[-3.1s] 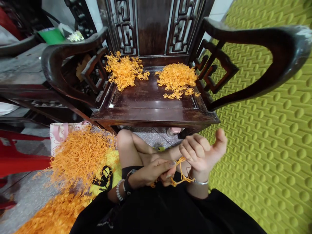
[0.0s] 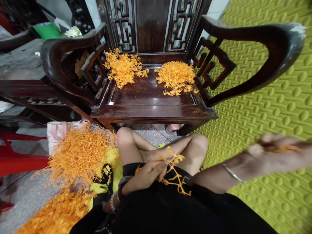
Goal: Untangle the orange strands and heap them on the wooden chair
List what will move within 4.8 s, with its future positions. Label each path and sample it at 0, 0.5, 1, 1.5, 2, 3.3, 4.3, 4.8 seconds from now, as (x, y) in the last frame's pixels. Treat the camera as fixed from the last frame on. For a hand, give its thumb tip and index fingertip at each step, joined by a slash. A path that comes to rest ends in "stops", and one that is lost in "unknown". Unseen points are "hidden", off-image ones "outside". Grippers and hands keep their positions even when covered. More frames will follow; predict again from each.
orange branching sprig: (173, 170) (168, 151) (173, 164) (165, 138) (154, 140) (144, 152) (147, 166) (146, 134)
left hand: (166, 161)/(161, 177) (160, 148)/(158, 164) (164, 155)/(157, 173) (158, 131)/(155, 148) (152, 126)/(141, 136) (153, 138)/(145, 151) (163, 145)/(155, 161) (143, 123)/(142, 125)

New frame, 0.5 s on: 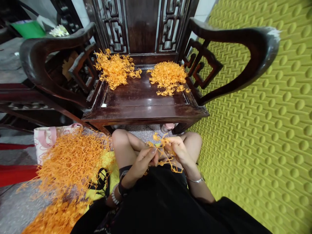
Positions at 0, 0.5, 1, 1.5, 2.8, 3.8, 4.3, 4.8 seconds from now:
orange branching sprig: (164, 151) (169, 163) (161, 138) (150, 140) (140, 153) (144, 168) (141, 135) (153, 126)
left hand: (156, 149)/(155, 164) (160, 155)/(154, 173) (153, 132)/(151, 148) (146, 126)/(137, 138) (148, 139)/(141, 152) (158, 146)/(151, 162) (138, 124)/(136, 126) (140, 125)/(143, 122)

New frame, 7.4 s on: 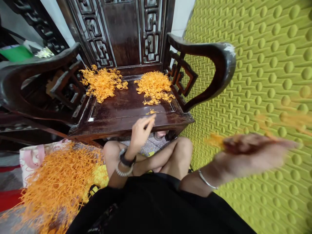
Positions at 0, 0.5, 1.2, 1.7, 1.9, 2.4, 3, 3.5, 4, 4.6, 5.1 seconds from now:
orange branching sprig: (258, 133) (197, 125) (190, 148) (270, 154) (273, 151) (250, 160) (280, 164) (270, 168) (259, 204) (271, 209) (269, 143)
left hand: (152, 123)/(155, 120) (166, 104)/(162, 96) (167, 168)/(160, 182) (148, 124)/(149, 126) (156, 113)/(150, 104) (184, 161)/(183, 173) (157, 115)/(156, 106) (182, 157)/(179, 163) (155, 182)/(155, 190) (133, 182)/(142, 189) (126, 136)/(129, 138)
right hand: (270, 133)/(237, 140) (203, 124)/(197, 128) (203, 136)/(199, 146) outside/(299, 154) (304, 153)/(268, 156) (279, 145)/(248, 157) (311, 166)/(292, 169) (293, 161)/(267, 172) outside outside/(277, 195) (300, 175)/(290, 192)

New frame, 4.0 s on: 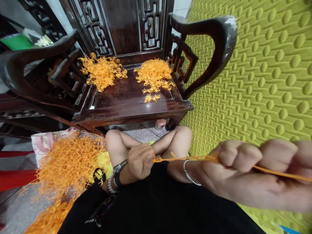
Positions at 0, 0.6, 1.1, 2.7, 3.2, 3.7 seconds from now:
orange branching sprig: (239, 164) (247, 165) (259, 112) (244, 133) (261, 192) outside
small orange tuft: hidden hidden (128, 122) (164, 102) stops
left hand: (148, 155)/(149, 164) (128, 155)/(137, 162) (124, 119)/(127, 122) unknown
right hand: outside/(296, 167) outside/(256, 153) (285, 137)/(273, 154) (254, 135)/(240, 137) (288, 205)/(260, 195) outside

